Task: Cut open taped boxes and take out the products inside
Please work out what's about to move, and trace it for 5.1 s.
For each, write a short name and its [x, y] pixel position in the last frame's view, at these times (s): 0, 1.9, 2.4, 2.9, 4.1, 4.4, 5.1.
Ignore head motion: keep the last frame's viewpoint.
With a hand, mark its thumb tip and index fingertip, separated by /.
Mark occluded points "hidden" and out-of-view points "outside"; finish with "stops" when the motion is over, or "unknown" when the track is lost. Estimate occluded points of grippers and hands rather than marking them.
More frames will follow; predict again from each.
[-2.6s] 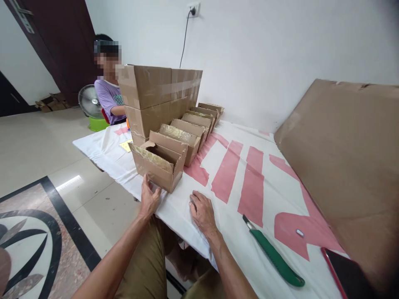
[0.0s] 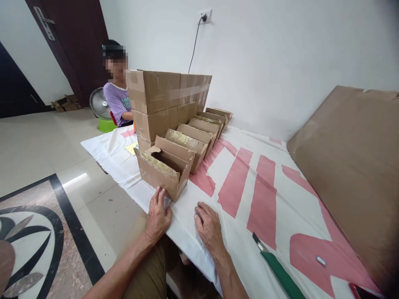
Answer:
taped cardboard box: hidden [102, 135] [102, 135] [128, 152] [142, 221] [227, 228] [234, 226]
left hand: [165, 207]/[165, 189] [162, 204]/[164, 190] [108, 165]/[100, 153] [107, 136]/[101, 134] [101, 218]/[107, 211] [182, 218]/[183, 206] [200, 220]/[196, 198]

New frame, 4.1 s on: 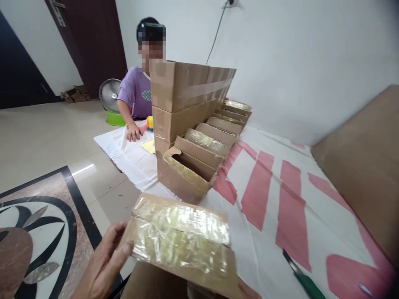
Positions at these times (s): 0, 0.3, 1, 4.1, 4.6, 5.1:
open cardboard box: [192, 172] [192, 172] [192, 172] hidden [199, 156] [199, 156]
taped cardboard box: [182, 248] [280, 261] [279, 253] [264, 247] [269, 248] [274, 261]
left hand: [128, 234]/[131, 221] [219, 239]/[215, 223] [233, 238]/[225, 211] unknown

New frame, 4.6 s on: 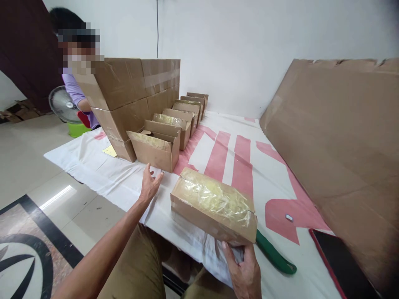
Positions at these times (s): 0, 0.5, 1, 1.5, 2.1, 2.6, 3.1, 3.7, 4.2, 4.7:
taped cardboard box: [213, 208] [206, 213] [194, 214] [198, 216] [193, 217] [192, 220] [192, 219] [193, 220] [194, 215] [197, 217]
green utility knife: [274, 255] [274, 255] [255, 238] [277, 229] [197, 198] [178, 192] [178, 192] [185, 197] [219, 215] [273, 243]
left hand: [163, 172]/[152, 163] [166, 192]/[173, 184] [163, 188]/[165, 177] [162, 194]/[169, 178] [167, 196]/[174, 181] [166, 199]/[172, 181] [165, 201]/[171, 183] stops
right hand: [225, 240]/[232, 233] [220, 248]/[225, 236] [258, 248]/[256, 233] [278, 233]/[273, 227] [206, 203]/[202, 198] [191, 195]/[188, 191] [193, 198]/[192, 197] [203, 203]/[203, 205] [231, 217]/[233, 221] [279, 240]/[265, 239]

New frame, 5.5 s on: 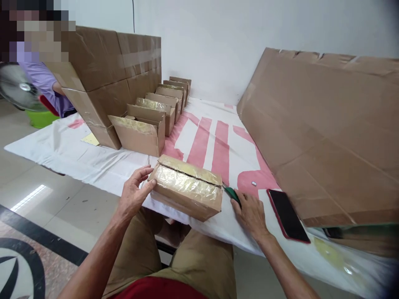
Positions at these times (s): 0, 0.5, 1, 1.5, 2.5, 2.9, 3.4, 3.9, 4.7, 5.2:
taped cardboard box: [187, 188] [183, 189] [181, 193] [185, 190] [185, 193] [189, 189] [193, 186] [205, 165] [180, 140] [180, 140]
green utility knife: [232, 194] [242, 205] stops
red rice cracker bag: hidden [186, 181] [186, 181] [186, 177] [191, 168] [259, 130] [303, 148] [356, 163] [214, 197] [207, 179]
left hand: [155, 178]/[151, 170] [155, 181]/[149, 181] [143, 186]/[146, 187] [159, 186]/[176, 179] [158, 186]/[157, 173] [164, 190]/[160, 175] [177, 204]/[168, 178] [188, 175]/[177, 151] [170, 190]/[170, 164] [161, 183]/[164, 159]
right hand: [235, 198]/[233, 191] [216, 208]/[214, 200] [223, 222]/[208, 210] [204, 188]/[198, 181] [214, 167]/[212, 166] [275, 152]/[261, 146] [308, 168]/[305, 163] [362, 186]/[337, 180] [311, 161]/[297, 147] [247, 196]/[237, 171]

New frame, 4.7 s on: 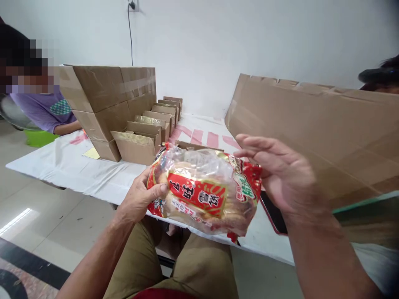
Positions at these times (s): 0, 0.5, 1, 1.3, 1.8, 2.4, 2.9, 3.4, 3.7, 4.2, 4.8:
red rice cracker bag: [203, 190] [195, 174] [188, 176] [194, 169] [192, 177] [190, 181] [196, 169] [183, 181] [147, 171] [137, 158] [138, 158]
left hand: [167, 185]/[167, 167] [161, 178]/[162, 162] [155, 171]/[149, 155] [144, 165]/[151, 152] [145, 156]/[140, 153] [144, 153]/[136, 145] [160, 177]/[151, 155] [150, 186]/[145, 163] [121, 182]/[115, 178] [131, 187]/[131, 179] unknown
right hand: [254, 152]/[248, 145] [224, 183]/[218, 167] [220, 196]/[211, 165] [216, 196]/[211, 185] [215, 202]/[210, 193] [215, 201]/[210, 194] [220, 188]/[220, 181] [202, 199]/[199, 191] [157, 186]/[159, 179] [146, 168]/[150, 165] [152, 178]/[157, 168]

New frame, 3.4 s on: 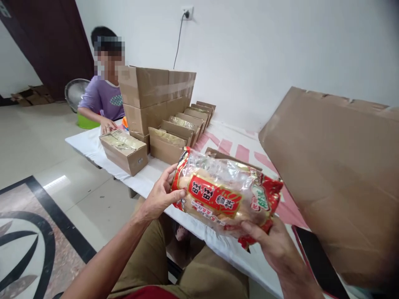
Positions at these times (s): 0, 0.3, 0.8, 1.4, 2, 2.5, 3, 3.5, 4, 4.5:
open cardboard box: [168, 144] [168, 144] [168, 144] [168, 144] [174, 134] [180, 128] stops
taped cardboard box: [229, 159] [229, 159] [229, 159] [229, 159] [229, 159] [229, 159] [229, 159] [229, 159] [270, 174] [264, 178]
red rice cracker bag: [224, 196] [178, 173] [162, 155] [166, 155] [173, 150] [180, 143] [182, 141] [192, 141] stops
left hand: [185, 190]/[179, 166] [152, 178]/[146, 173] [157, 184]/[157, 176] unknown
right hand: [239, 220]/[233, 210] [186, 191]/[187, 184] [171, 169]/[174, 167] [174, 180]/[180, 171] [177, 182]/[181, 171] [177, 184]/[181, 172] [177, 182]/[181, 171] [173, 202]/[171, 191] [255, 218]/[269, 198] [243, 210]/[247, 196]

